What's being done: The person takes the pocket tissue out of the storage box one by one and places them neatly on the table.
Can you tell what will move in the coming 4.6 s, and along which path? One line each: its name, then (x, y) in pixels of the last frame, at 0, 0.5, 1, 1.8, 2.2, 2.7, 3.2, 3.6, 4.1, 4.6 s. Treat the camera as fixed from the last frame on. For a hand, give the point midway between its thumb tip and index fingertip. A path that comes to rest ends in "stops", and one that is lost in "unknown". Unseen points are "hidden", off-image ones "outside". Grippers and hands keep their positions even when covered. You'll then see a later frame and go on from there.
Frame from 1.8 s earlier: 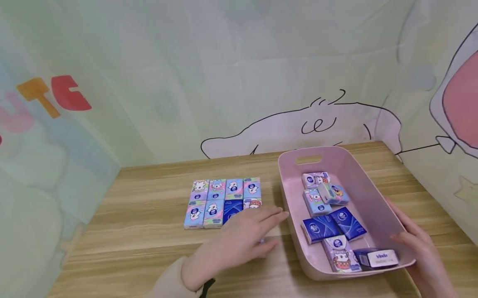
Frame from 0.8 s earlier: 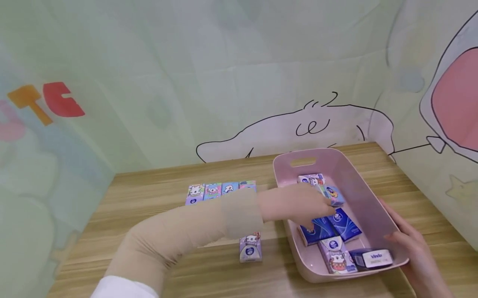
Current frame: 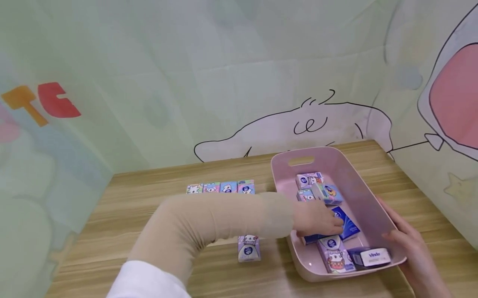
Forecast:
dark blue tissue pack: (317, 232) (317, 233) (318, 231) (313, 201) (277, 211) (233, 230) (224, 241) (221, 243) (225, 244) (226, 244)
left hand: (310, 232) (316, 231) (313, 234) (309, 200) (275, 208) (234, 227) (222, 240) (219, 242) (222, 241) (224, 240)

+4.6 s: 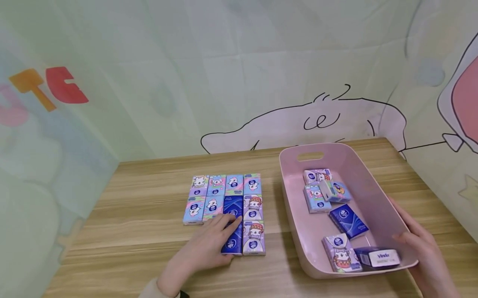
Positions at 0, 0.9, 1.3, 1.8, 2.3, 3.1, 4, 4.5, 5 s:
left hand: (230, 234) (233, 236) (246, 224) (269, 199) (303, 181) (321, 190) unknown

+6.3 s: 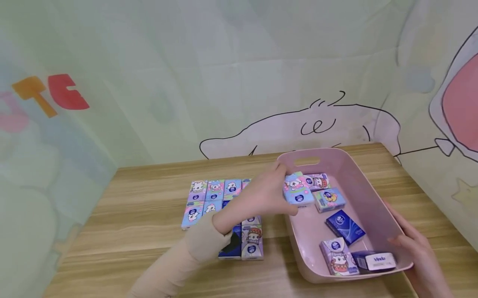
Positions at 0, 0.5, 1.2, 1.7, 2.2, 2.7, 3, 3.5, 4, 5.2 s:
light blue and pink cartoon tissue pack: (297, 190) (260, 198) (229, 221) (216, 231) (208, 237) (208, 240) (209, 240) (209, 240) (209, 241) (210, 245)
left hand: (285, 191) (250, 199) (219, 220) (207, 229) (197, 234) (199, 238) (199, 238) (200, 238) (202, 235) (260, 197)

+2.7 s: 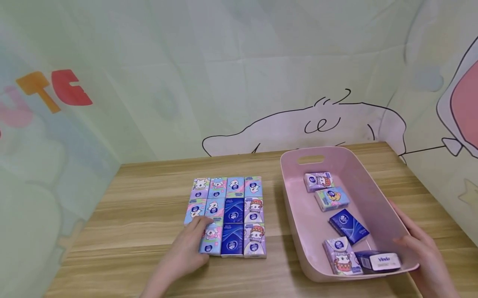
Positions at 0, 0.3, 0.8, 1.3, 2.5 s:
left hand: (201, 235) (202, 236) (202, 235) (204, 233) (263, 195)

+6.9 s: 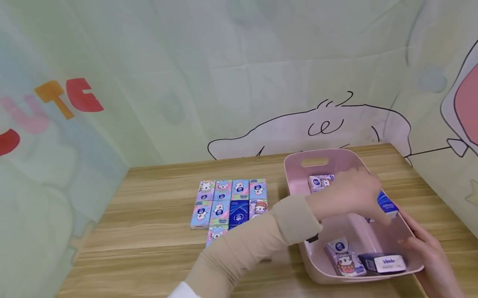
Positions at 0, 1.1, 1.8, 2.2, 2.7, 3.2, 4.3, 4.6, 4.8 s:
dark blue tissue pack: (384, 203) (300, 196) (253, 218) (236, 223) (207, 227) (199, 234) stops
left hand: (369, 211) (294, 194) (248, 217) (229, 222) (206, 225) (194, 233) stops

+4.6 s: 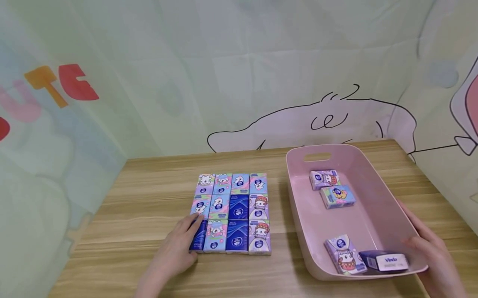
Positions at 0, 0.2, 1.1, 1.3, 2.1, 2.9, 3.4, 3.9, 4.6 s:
left hand: (191, 231) (191, 230) (200, 227) (211, 221) (279, 206) (340, 233) (348, 246) unknown

